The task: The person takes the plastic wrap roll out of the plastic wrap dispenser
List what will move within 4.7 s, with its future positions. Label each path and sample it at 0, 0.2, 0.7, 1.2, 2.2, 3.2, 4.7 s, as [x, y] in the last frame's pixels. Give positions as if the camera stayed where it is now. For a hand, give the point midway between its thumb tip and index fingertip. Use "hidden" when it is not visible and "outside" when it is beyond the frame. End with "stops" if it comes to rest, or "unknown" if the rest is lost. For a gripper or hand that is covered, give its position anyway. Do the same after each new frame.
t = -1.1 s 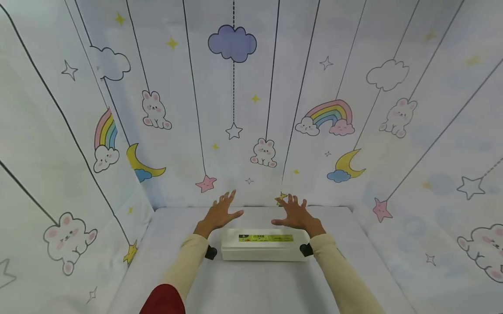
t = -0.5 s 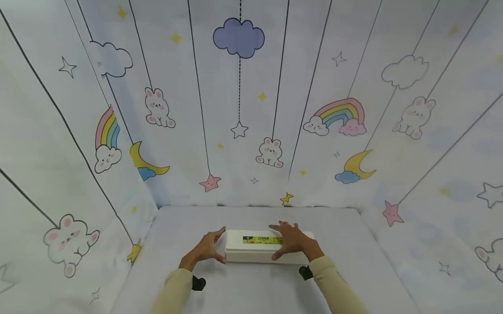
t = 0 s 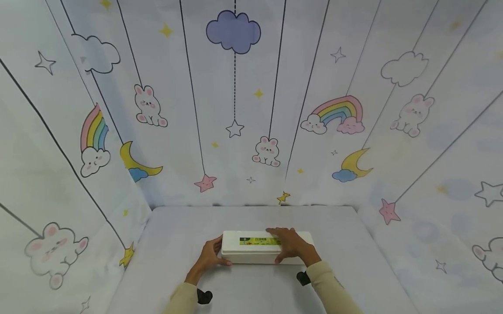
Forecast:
white dispenser lid with green label: [267, 242] [267, 241] [268, 242] [269, 241] [273, 237] [284, 233] [301, 230]
right hand: [273, 248] [273, 247] [273, 246] [274, 244] [278, 240] [286, 235] [303, 234]

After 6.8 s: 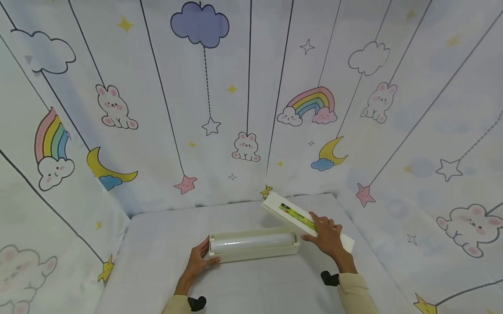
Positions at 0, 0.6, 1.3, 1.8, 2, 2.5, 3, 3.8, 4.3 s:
white dispenser lid with green label: [307, 223] [311, 224] [317, 226] [321, 227] [322, 228] [325, 230] [328, 233] [331, 237] [332, 240]
right hand: [307, 226] [312, 227] [318, 229] [322, 232] [322, 233] [325, 234] [328, 236] [331, 240] [332, 244]

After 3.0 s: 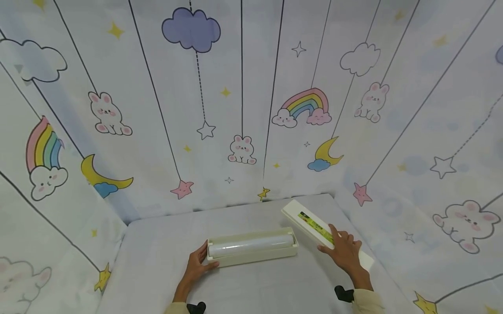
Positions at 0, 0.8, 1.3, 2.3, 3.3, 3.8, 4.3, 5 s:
white dispenser lid with green label: [326, 234] [329, 237] [330, 240] [330, 248] [331, 253] [331, 257] stops
right hand: [325, 237] [329, 241] [331, 245] [330, 252] [331, 257] [330, 260] stops

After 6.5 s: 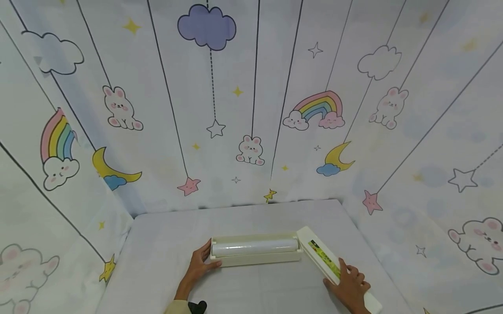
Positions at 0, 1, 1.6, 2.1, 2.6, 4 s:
right hand: [335, 272] [325, 238] [302, 227] [289, 236] [285, 244] [280, 247]

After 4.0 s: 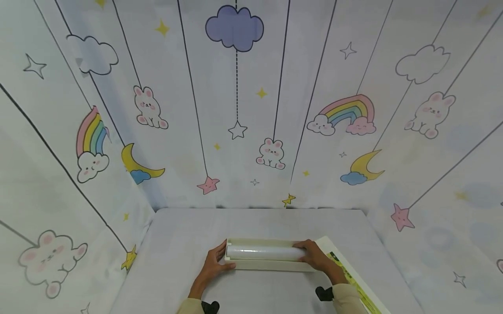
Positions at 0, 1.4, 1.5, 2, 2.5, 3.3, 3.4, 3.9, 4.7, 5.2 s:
plastic wrap roll: [269, 253] [271, 248] [271, 247] [270, 243] [271, 237] [272, 233] [272, 232] stops
right hand: [297, 255] [300, 250] [300, 250] [301, 247] [299, 242] [300, 237] [299, 236] stops

